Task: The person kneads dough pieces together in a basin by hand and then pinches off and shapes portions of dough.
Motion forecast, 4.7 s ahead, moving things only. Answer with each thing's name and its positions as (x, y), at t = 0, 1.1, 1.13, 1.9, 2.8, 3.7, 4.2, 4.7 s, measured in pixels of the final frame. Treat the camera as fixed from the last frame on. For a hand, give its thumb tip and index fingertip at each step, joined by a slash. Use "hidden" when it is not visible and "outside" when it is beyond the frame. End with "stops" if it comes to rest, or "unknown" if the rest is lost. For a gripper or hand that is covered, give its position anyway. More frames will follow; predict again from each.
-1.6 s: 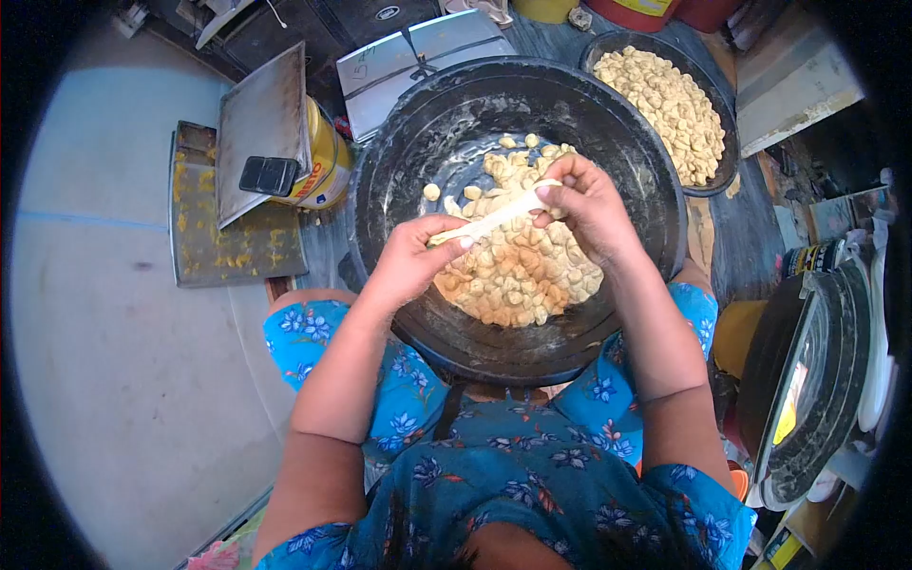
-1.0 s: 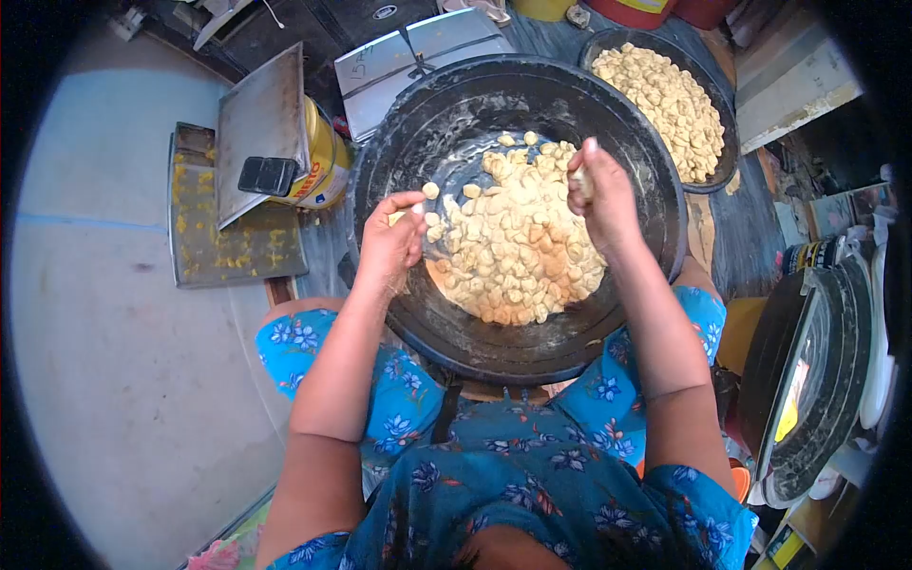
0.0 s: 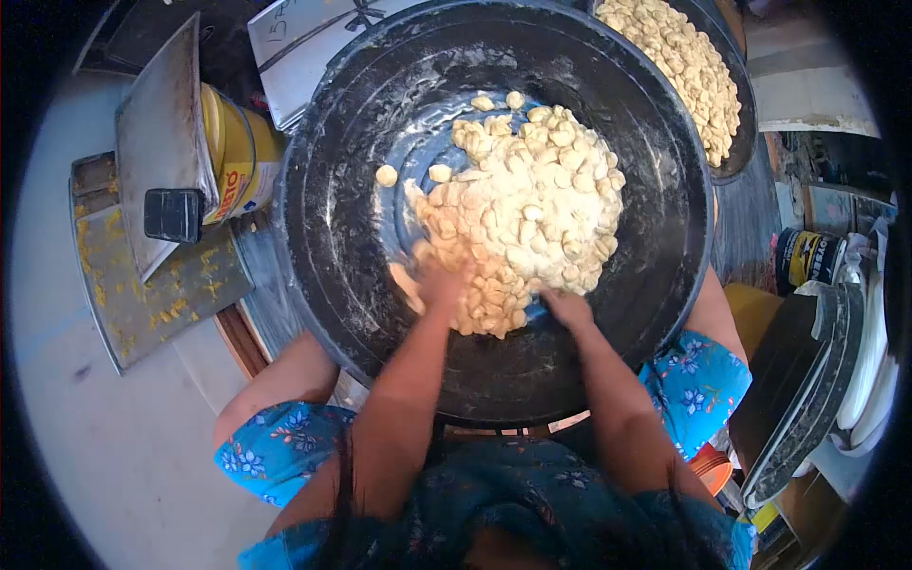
handful of small dough pieces: (482, 296) (448, 284) (452, 288) (459, 308) (436, 274) (460, 312) stops
left hand: (463, 261)/(423, 256) (416, 186)/(396, 166) (426, 197)/(404, 175) (459, 262)/(461, 275) (407, 192)/(390, 181) (468, 281)/(460, 278) (464, 264)/(458, 259) (444, 342)/(443, 287)
right hand: (537, 289)/(547, 300) (448, 342)/(436, 320) (464, 327)/(458, 312) (522, 288)/(523, 306) (440, 337)/(432, 302) (495, 287)/(508, 286) (477, 299)/(490, 289) (464, 350)/(476, 295)

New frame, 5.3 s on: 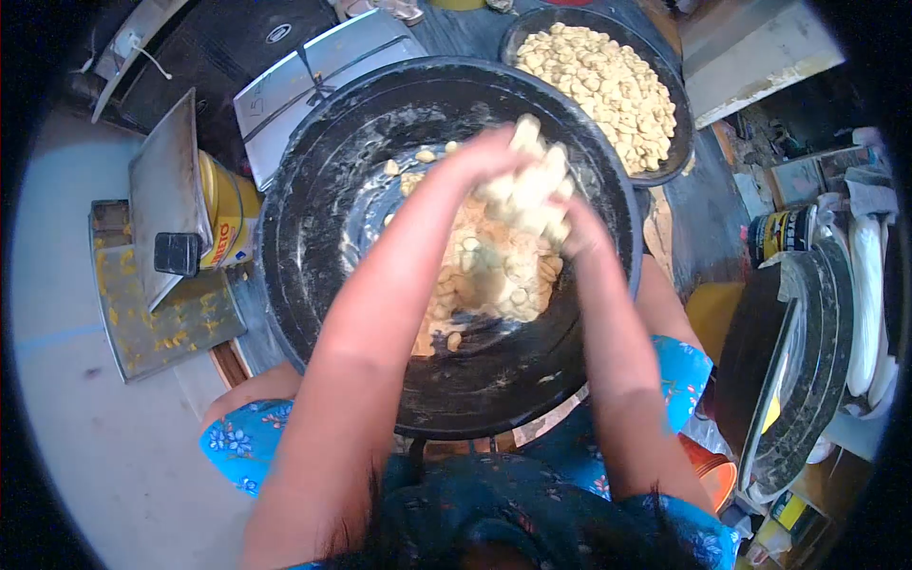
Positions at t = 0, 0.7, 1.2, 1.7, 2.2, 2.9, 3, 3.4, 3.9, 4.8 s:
handful of small dough pieces: hidden hidden (446, 348) (430, 327) (426, 335) hidden hidden hidden hidden hidden
left hand: (537, 165)/(531, 150) (394, 196)/(389, 201) (453, 337)/(452, 338) (419, 335)/(414, 311) (421, 349)/(417, 324) (519, 155)/(496, 121) (450, 185)/(440, 181) (441, 193)/(431, 190) (491, 208)/(479, 187) (477, 251)/(478, 231)
right hand: (547, 191)/(533, 184) (451, 243)/(477, 209) (475, 313)/(487, 320) (438, 338)/(460, 312) (425, 347)/(426, 323) (658, 149)/(651, 133) (592, 227)/(594, 197) (565, 240)/(553, 201) (603, 227)/(591, 186) (516, 232)/(504, 198)

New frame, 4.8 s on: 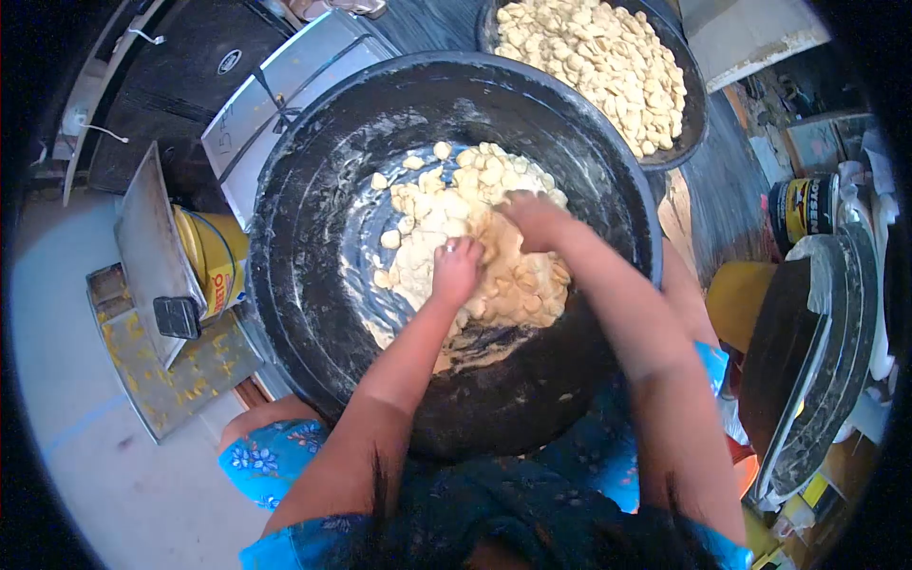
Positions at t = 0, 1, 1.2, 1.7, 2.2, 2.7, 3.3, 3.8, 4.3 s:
large lump of dough: (493, 239) (468, 272) (460, 254) (466, 267) (473, 281) (477, 283) outside (410, 494) (374, 507)
left hand: (478, 268)/(477, 246) (471, 311)/(455, 276) (458, 277)/(438, 227) (464, 294)/(447, 245) (476, 316)/(454, 269) (475, 300)/(466, 279) (222, 566)/(265, 464) (319, 465)/(414, 423) (267, 485)/(349, 421)
right hand: (518, 247)/(501, 209) (492, 294)/(474, 269) (477, 268)/(457, 227) (488, 272)/(465, 249) (495, 284)/(475, 261) (493, 299)/(485, 260) outside (448, 518)/(438, 472) (432, 518)/(395, 477)

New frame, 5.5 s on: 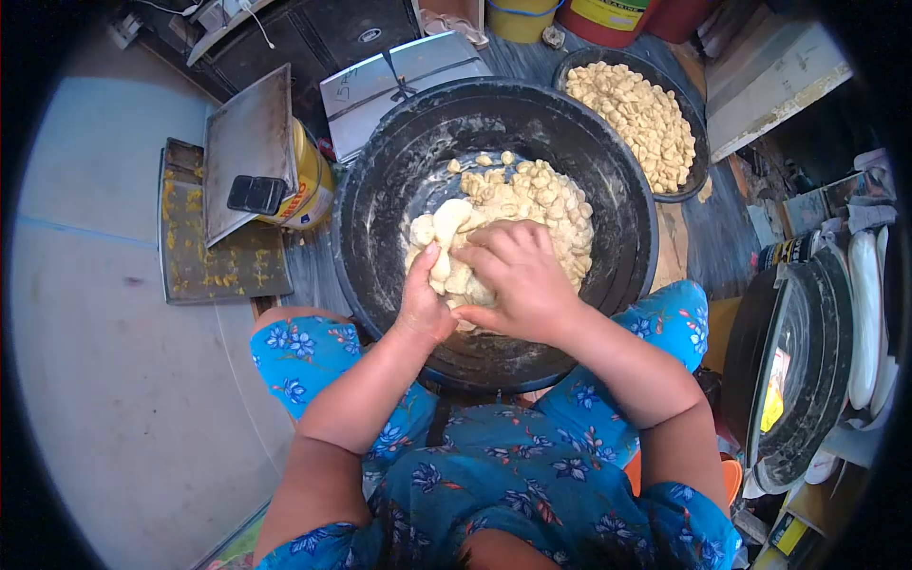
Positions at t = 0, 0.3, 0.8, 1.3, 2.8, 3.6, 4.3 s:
large lump of dough: (453, 256) (451, 260) (478, 286) stops
left hand: (429, 239)/(463, 223) (445, 249)/(472, 229) (487, 288)/(502, 261) (471, 268)/(502, 254) (442, 239)/(488, 234) (455, 246)/(491, 245) (469, 258)/(487, 245)
right hand: (478, 293)/(470, 259) (481, 308)/(485, 275) (540, 191)/(544, 179) (546, 193)/(540, 182) (494, 243)/(498, 224) (496, 241)/(494, 228) (481, 240)/(475, 229)

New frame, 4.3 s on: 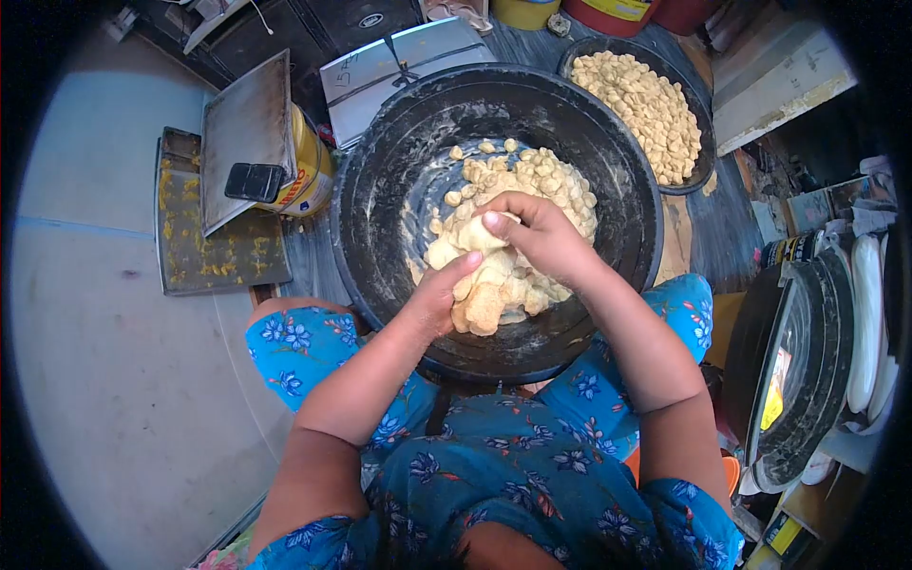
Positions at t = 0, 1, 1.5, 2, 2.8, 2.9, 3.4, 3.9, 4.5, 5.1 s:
large lump of dough: (480, 278) (465, 270) (468, 272) (452, 272) (468, 301) (475, 304) (467, 296) (463, 304) (453, 281) (446, 269)
left hand: (473, 248)/(491, 234) (465, 248)/(480, 233) (466, 248)/(479, 232) (450, 244)/(468, 232) (421, 230)/(485, 243) (451, 243)/(494, 258) (427, 231)/(483, 245) (421, 227)/(481, 237) (454, 246)/(461, 221) (437, 238)/(446, 218)
right hand: (486, 230)/(479, 218) (492, 243)/(481, 223) (494, 234)/(478, 214) (548, 168)/(543, 153) (459, 293)/(445, 252) (465, 268)/(456, 235) (469, 264)/(457, 226) (488, 320)/(460, 282) (482, 258)/(477, 250) (477, 301)/(470, 286)

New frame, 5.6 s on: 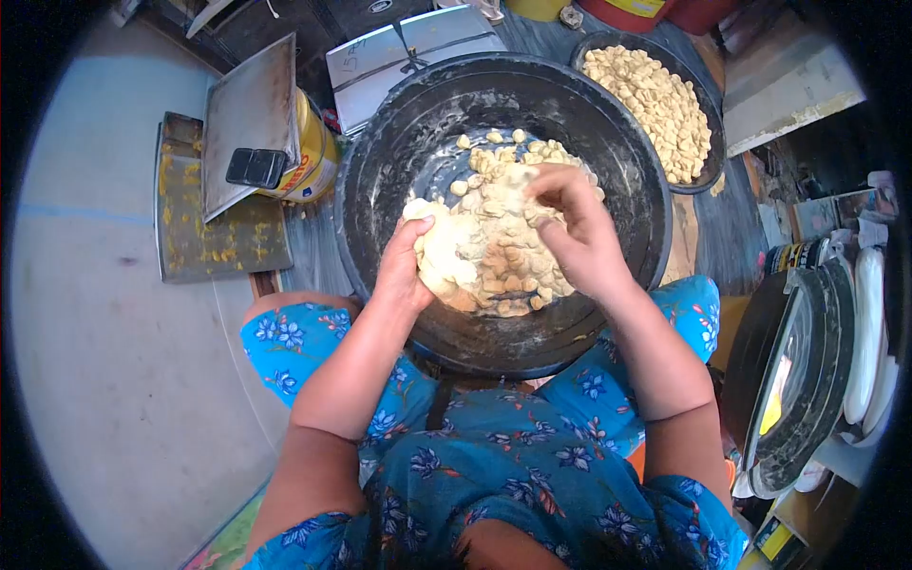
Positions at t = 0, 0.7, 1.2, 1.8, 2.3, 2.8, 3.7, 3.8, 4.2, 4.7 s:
large lump of dough: (447, 254) (443, 243) (436, 252) (451, 248) (454, 255) (485, 266) (459, 273) (457, 276) (456, 265) (470, 260)
left hand: (432, 221)/(442, 202) (448, 239)/(437, 191) (430, 223)/(434, 204) (440, 244)/(447, 200) (471, 249)/(462, 209) (494, 270)/(503, 235) (457, 246)/(471, 222) (449, 241)/(467, 225) (444, 239)/(466, 211) (469, 273)/(478, 217)
right hand: (533, 215)/(532, 184) (556, 195)/(553, 172) (582, 174)/(581, 165) (513, 204)/(511, 194) (545, 177)/(535, 160) (531, 187)/(509, 193) (489, 251)/(481, 214) (463, 280)/(455, 246) (488, 268)/(469, 226) (509, 210)/(502, 209)

